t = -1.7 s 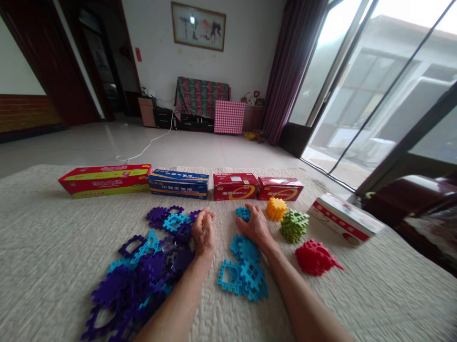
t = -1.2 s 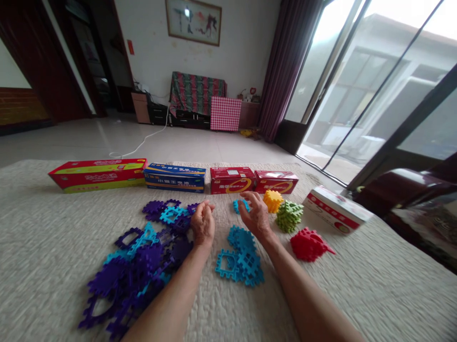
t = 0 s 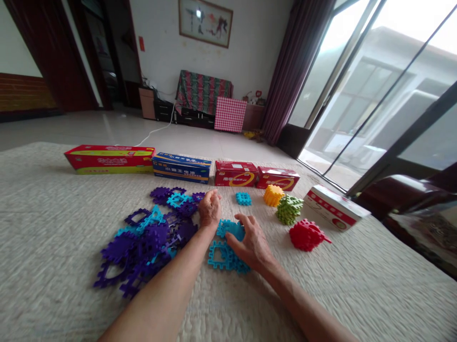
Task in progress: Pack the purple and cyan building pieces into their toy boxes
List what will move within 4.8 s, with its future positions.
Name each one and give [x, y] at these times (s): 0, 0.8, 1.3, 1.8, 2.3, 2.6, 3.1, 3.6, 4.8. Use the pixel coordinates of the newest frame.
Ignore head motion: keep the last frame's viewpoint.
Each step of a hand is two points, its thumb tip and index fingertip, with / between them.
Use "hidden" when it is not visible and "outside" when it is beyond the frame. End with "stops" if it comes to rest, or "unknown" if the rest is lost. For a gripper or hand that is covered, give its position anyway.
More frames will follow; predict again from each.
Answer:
solid cyan square piece: [235, 230] [253, 220] [253, 220] [247, 192] [244, 195] stops
cyan square frame piece: [225, 228] [225, 228] [225, 228] [225, 228] [225, 228] [225, 228] [225, 228] [228, 227] [241, 219]
right hand: [231, 234]/[234, 217] [250, 223]/[255, 207] [252, 226]/[256, 211] [246, 199]/[252, 191] [243, 198]/[249, 194] [243, 198]/[249, 194] [236, 212]/[234, 211] [232, 239]/[225, 221] [247, 210]/[242, 214]

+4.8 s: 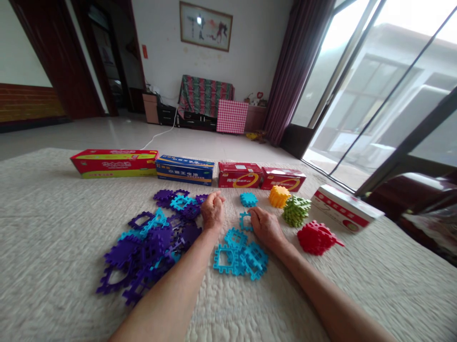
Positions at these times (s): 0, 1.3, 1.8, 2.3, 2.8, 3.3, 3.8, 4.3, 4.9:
cyan square frame piece: [246, 221] [250, 194] [249, 198] [249, 198] [249, 198] [249, 198] [249, 198] [249, 198] hidden
cyan four-pane window piece: [236, 239] [236, 239] [236, 239] [236, 239] [235, 226] [241, 222] [240, 223] [239, 223] [249, 195]
right hand: [252, 212]/[247, 216] [257, 202]/[250, 190] [256, 205]/[248, 194] [243, 252]/[234, 237] [243, 230]/[237, 232] [248, 222]/[244, 214] [245, 235]/[242, 222] [243, 232]/[242, 220] [253, 199]/[251, 189]

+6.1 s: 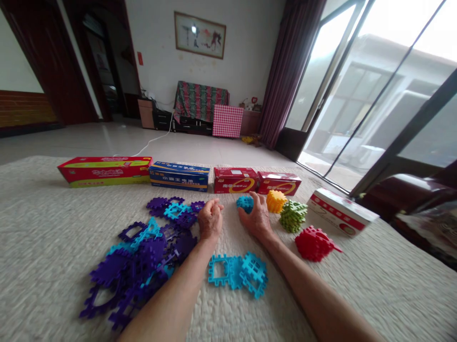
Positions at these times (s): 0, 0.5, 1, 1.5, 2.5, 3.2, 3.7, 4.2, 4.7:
cyan square piece with openings: [253, 272] [253, 272] [242, 263] [241, 262] [252, 260] [248, 264] [261, 244] [256, 248] [255, 248]
cyan arch-window piece: [219, 270] [219, 270] [219, 265] [222, 261] [222, 255] stops
right hand: [243, 207]/[249, 193] [245, 275]/[234, 246] [233, 279]/[226, 252] [231, 283]/[227, 245] [247, 270]/[241, 250] [248, 270]/[236, 258] [258, 231]/[252, 230] [266, 263]/[246, 239] [261, 247]/[252, 233]

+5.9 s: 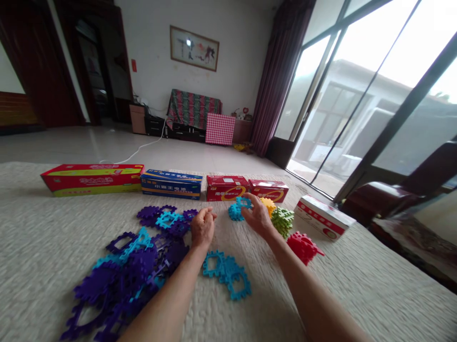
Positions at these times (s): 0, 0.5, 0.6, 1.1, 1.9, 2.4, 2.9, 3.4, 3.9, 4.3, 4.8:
cyan arch-window piece: [213, 263] [213, 263] [213, 263] [213, 263] [214, 263] [216, 266] [237, 245] [238, 243] [239, 238] [240, 204] [238, 207]
right hand: [245, 209]/[242, 195] [241, 211]/[238, 199] [241, 211]/[237, 199] [241, 212]/[236, 202] [219, 286]/[211, 266] [225, 279]/[215, 269] [242, 247]/[237, 235] [243, 254]/[239, 239] [245, 248]/[240, 230] [245, 211]/[242, 197] [246, 239]/[237, 231]

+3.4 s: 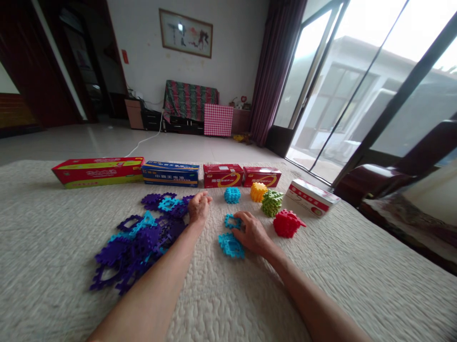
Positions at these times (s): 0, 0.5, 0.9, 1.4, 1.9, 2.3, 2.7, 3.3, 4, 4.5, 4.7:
cyan arch-window piece: [232, 221] [232, 216] [234, 188] stops
cyan round-hole piece: [236, 249] [236, 249] [236, 249] [236, 249] [238, 250] [232, 234] [233, 230] [246, 226] stops
solid cyan square piece: [228, 243] [228, 243] [228, 243] [228, 243] [227, 246] [224, 233] stops
right hand: [236, 230]/[233, 218] [237, 224]/[233, 210] [239, 194]/[236, 182] [238, 216]/[230, 210] [235, 266]/[221, 238] [228, 247]/[223, 220] [237, 236]/[231, 229] [245, 227]/[244, 212] [249, 233]/[240, 218] [244, 231]/[241, 215] [239, 233]/[238, 219]

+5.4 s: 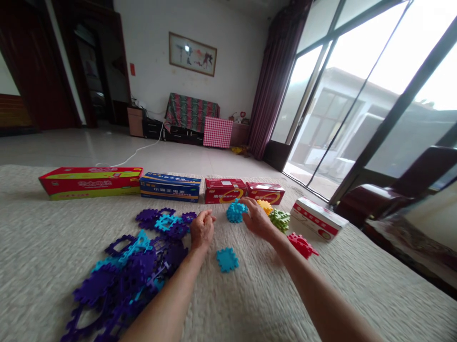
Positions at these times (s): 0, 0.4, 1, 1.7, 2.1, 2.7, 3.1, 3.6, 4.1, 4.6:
solid cyan square piece: [227, 259] [227, 259] [225, 253] [237, 251] [236, 249] [238, 203] [236, 207] stops
left hand: [209, 218]/[213, 212] [209, 217]/[213, 212] [209, 218]/[212, 212] [209, 218]/[212, 212] [209, 217]/[212, 213] [209, 217]/[212, 212] [209, 217]/[213, 213] [214, 225]/[218, 221] unknown
right hand: [246, 214]/[237, 203] [244, 229]/[234, 219] [233, 260]/[227, 255] [241, 264]/[232, 243] [241, 260]/[232, 241] [240, 208]/[236, 196] [239, 231]/[231, 224] [241, 258]/[231, 251] stops

